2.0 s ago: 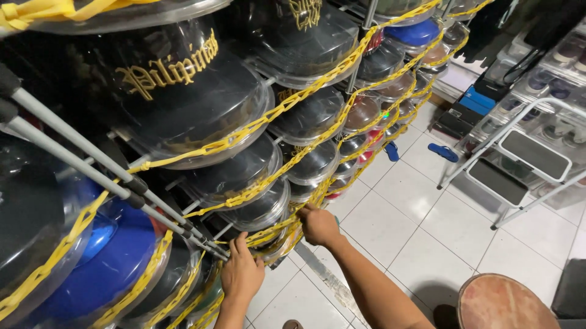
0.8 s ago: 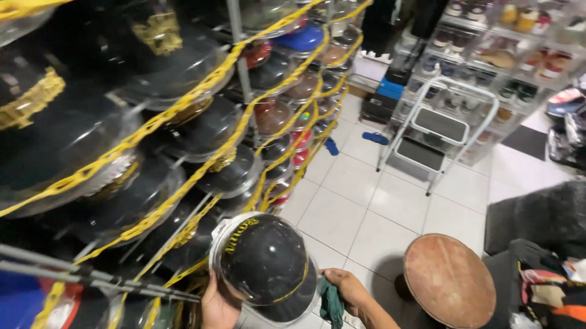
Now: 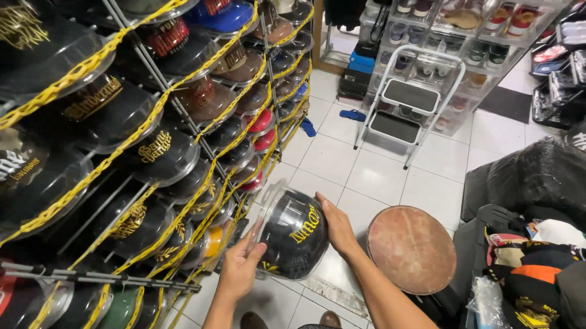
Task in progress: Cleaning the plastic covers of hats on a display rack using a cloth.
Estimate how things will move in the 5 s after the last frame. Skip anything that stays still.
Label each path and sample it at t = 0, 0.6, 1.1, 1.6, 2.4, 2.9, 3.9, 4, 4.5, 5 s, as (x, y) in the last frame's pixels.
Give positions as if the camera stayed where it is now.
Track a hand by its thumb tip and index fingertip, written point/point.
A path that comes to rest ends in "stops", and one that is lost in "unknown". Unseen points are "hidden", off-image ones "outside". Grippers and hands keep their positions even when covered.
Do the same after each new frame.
black cap with yellow lettering in a clear plastic cover: (289, 232) (293, 244) (258, 223) (248, 228) (260, 246) (269, 263) (261, 262) (260, 263) (249, 250) (236, 239)
green checked cloth: (303, 249) (337, 223) (305, 251) (300, 233) (294, 209) (319, 229) (290, 218) (286, 222) (310, 218) (320, 210)
left hand: (263, 245)/(259, 221) (279, 244)/(274, 222) (214, 226)/(222, 211) (196, 228)/(203, 209) (228, 241)/(236, 221) (251, 242)/(258, 224) (261, 214)/(263, 217) (260, 214)/(263, 218) (204, 205)/(216, 207) (164, 208)/(179, 209)
right hand: (323, 203)/(317, 194) (301, 224)/(296, 200) (257, 287)/(242, 271) (300, 227)/(294, 225) (295, 216)/(288, 218) (285, 230)/(284, 207) (295, 208)/(279, 198) (288, 212)/(277, 203) (311, 205)/(302, 206) (322, 197)/(312, 204)

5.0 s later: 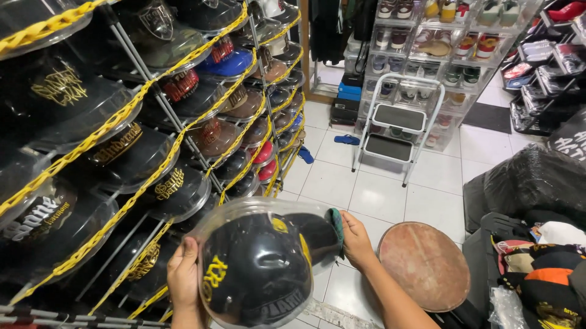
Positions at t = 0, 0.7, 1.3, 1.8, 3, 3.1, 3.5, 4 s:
black cap with yellow lettering in a clear plastic cover: (261, 263) (268, 291) (272, 269) (288, 295) (295, 274) (289, 264) (282, 252) (250, 249)
green checked cloth: (336, 228) (293, 248) (328, 251) (304, 255) (321, 208) (343, 196) (286, 208) (307, 267)
left hand: (190, 239)/(203, 239) (256, 243)/(258, 232) (209, 227)/(217, 232) (276, 250)/(266, 244) (253, 278)/(258, 269) (252, 277)/(257, 265) (268, 263)/(268, 252) (231, 260)/(232, 249)
right hand: (337, 215)/(328, 223) (297, 238)/(300, 243) (331, 241)/(321, 244) (303, 246)/(307, 250) (336, 191)/(328, 194) (356, 180)/(350, 181) (290, 221)/(285, 210) (320, 247)/(314, 255)

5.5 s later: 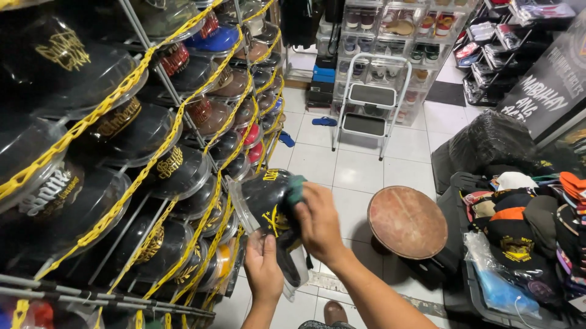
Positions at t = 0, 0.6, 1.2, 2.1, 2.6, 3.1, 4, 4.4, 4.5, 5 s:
black cap with yellow lettering in a clear plastic cover: (269, 219) (263, 204) (275, 207) (270, 203) (276, 200) (281, 200) (258, 176) (266, 188) (266, 189) (279, 167)
green checked cloth: (295, 191) (306, 211) (312, 178) (319, 157) (327, 156) (330, 157) (301, 223) (325, 211) (329, 205) (292, 229)
left hand: (267, 238)/(266, 228) (236, 216)/(238, 200) (237, 224)/(241, 213) (239, 211)/(242, 204) (244, 211)/(246, 205) (245, 211)/(245, 206) (225, 192)/(228, 187) (203, 187)/(221, 184) (200, 179)/(221, 181) (238, 196)/(255, 195)
right hand: (295, 208)/(292, 194) (310, 219)/(305, 224) (305, 171)/(300, 177) (325, 161)/(316, 164) (323, 161)/(322, 162) (323, 159)/(322, 162) (313, 192)/(299, 195) (331, 183)/(322, 185) (333, 175)/(323, 178) (299, 197)/(302, 191)

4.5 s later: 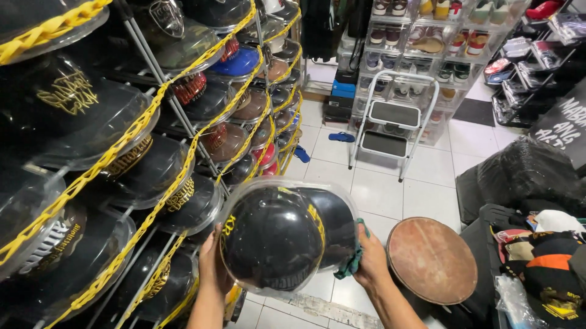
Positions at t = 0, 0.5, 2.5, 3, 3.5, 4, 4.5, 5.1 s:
black cap with yellow lettering in a clear plastic cover: (284, 237) (299, 211) (166, 289) (139, 287) (144, 288) (147, 289) (145, 287) (147, 278)
green checked cloth: (353, 258) (310, 284) (213, 318) (164, 307) (176, 310) (221, 289) (195, 271) (215, 272)
left hand: (212, 227)/(235, 224) (253, 244)/(271, 242) outside unknown
right hand: (359, 224)/(347, 224) (319, 246)/(323, 238) (200, 289)/(205, 291) (143, 277)/(154, 284) (161, 282)/(166, 287) (218, 266)/(215, 269) (190, 243)/(182, 252) (221, 250)/(217, 246)

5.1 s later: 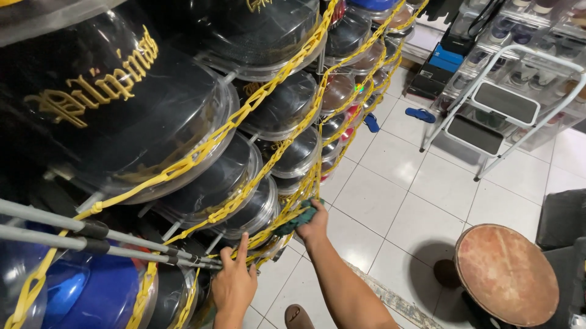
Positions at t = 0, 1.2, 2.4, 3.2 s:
green checked cloth: (298, 218) (372, 258) (452, 245) (498, 266)
left hand: (254, 266)/(244, 233) (369, 247)/(365, 241) (447, 246)/(440, 238) (438, 223)/(427, 209)
right hand: (309, 199)/(303, 194) (386, 239)/(380, 242) (461, 231)/(456, 220) (560, 252)/(498, 245)

